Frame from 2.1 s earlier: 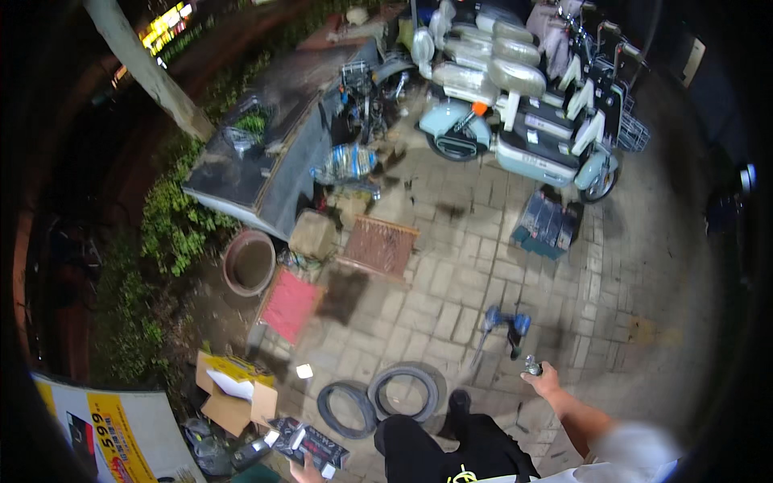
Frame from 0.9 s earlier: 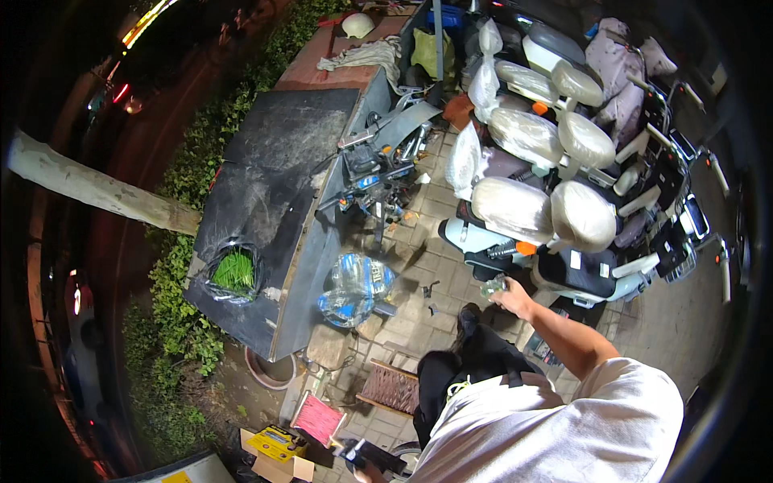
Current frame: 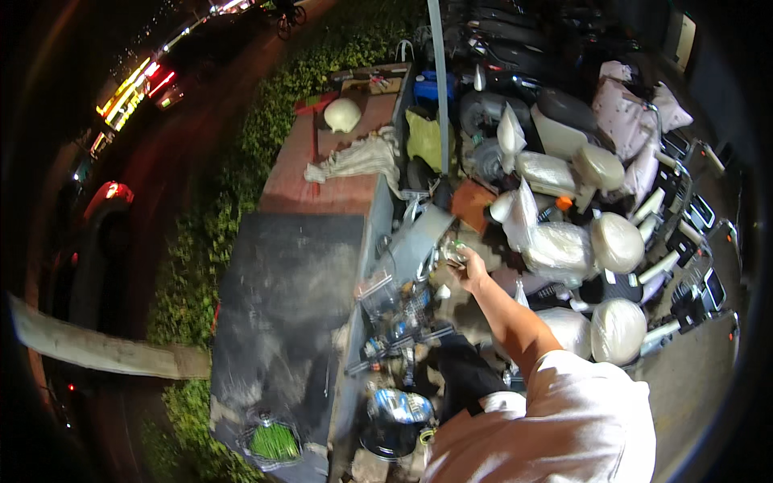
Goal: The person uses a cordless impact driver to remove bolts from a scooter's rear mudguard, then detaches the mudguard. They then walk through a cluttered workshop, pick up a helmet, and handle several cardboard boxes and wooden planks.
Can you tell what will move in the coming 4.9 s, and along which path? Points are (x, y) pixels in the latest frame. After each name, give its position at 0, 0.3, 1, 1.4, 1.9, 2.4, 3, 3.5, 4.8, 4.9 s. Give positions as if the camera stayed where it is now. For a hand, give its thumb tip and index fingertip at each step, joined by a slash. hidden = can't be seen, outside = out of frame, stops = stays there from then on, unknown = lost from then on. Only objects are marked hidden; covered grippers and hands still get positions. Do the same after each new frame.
small shiny metal part: (453, 254) (440, 198) (389, 221) (374, 335) hidden hidden hidden hidden (435, 310) (434, 312)
flattened black printed carton: hidden hidden hidden (346, 359) (429, 320) (429, 288) (433, 280) (363, 243) hidden hidden
dark gray bin lid: (287, 326) (287, 326) (287, 326) (287, 326) (287, 326) (291, 324) (264, 307) (256, 306) (264, 310) (264, 307)
left hand: (358, 423)/(348, 418) (349, 386)/(340, 384) (340, 361)/(331, 359) (349, 376)/(341, 372) (376, 353)/(382, 354) (362, 266)/(348, 262) (360, 241)/(346, 218) (346, 229)/(335, 205) (356, 244)/(345, 221) (354, 242)/(344, 219)
right hand: (458, 249)/(454, 249) (444, 193)/(438, 193) (387, 212)/(387, 220) (377, 333)/(372, 334) (432, 313)/(432, 311) (435, 283)/(435, 284) (438, 280)/(437, 281) (375, 259)/(378, 264) (429, 304)/(427, 308) (429, 306)/(427, 309)

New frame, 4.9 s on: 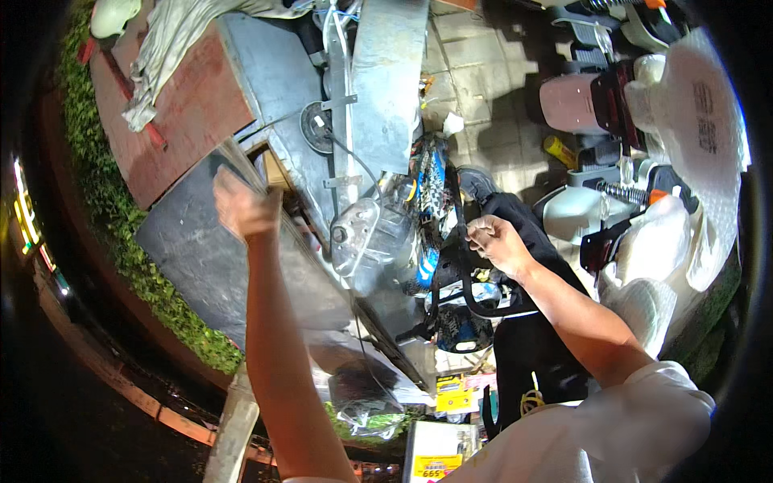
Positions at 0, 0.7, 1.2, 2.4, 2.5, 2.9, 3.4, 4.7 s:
dark gray bin lid: (248, 266) (249, 270) (311, 285) (311, 285) (311, 285) (311, 285) (311, 285) hidden
brown woven folding stool: hidden hidden hidden (527, 342) (527, 342) (528, 349) (540, 380) (539, 443)
red woven folding stool: (478, 381) (478, 381) (478, 381) (478, 381) (478, 381) (478, 381) (477, 382) (525, 437)
left hand: (267, 184)/(219, 166) (269, 186)/(213, 167) (494, 371)/(467, 356) (556, 365)/(557, 359) (536, 362)/(538, 354) (527, 358)/(532, 341) (537, 385)/(534, 376) (540, 450)/(534, 445)
right hand: (467, 230)/(464, 233) (315, 244)/(316, 235) (462, 362)/(447, 348) (543, 329)/(545, 317) (543, 321)/(543, 308) (529, 355)/(533, 342) (503, 384)/(495, 379) (530, 448)/(521, 443)

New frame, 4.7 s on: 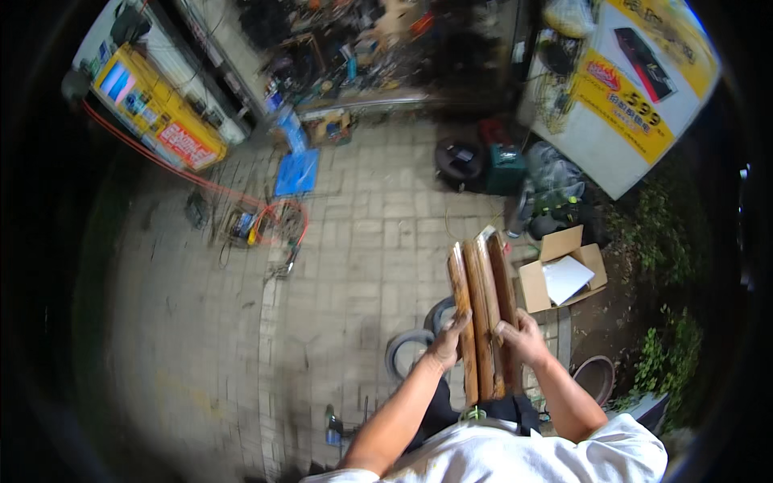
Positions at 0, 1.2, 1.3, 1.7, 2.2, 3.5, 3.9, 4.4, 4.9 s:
brown woven folding stool: (467, 320) (381, 11) (384, 3) outside outside outside outside (330, 11) (331, 2)
red woven folding stool: (496, 312) (415, 46) (418, 37) (408, 14) outside (354, 8) (343, 11) (344, 24) (344, 16)
left hand: (466, 312)/(478, 302) (338, 30)/(345, 36) (338, 24)/(343, 30) outside/(346, 4) (302, 9)/(303, 15) outside stops
right hand: (499, 325)/(512, 311) (412, 8)/(398, 10) outside/(402, 2) outside outside outside/(342, 1) outside/(335, 4) (337, 9)/(341, 16) (338, 5)/(342, 9)

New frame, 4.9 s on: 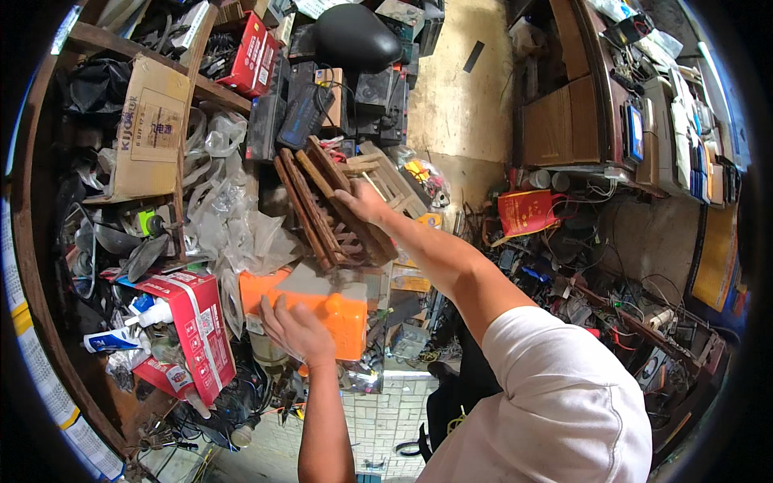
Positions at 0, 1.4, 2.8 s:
red woven folding stool: (350, 203) (374, 185) hidden
left hand: (299, 304)/(282, 298) (299, 301)/(282, 295) (312, 265)/(287, 261)
right hand: (335, 195)/(344, 186) (357, 157)/(373, 164) (420, 168)/(418, 169)

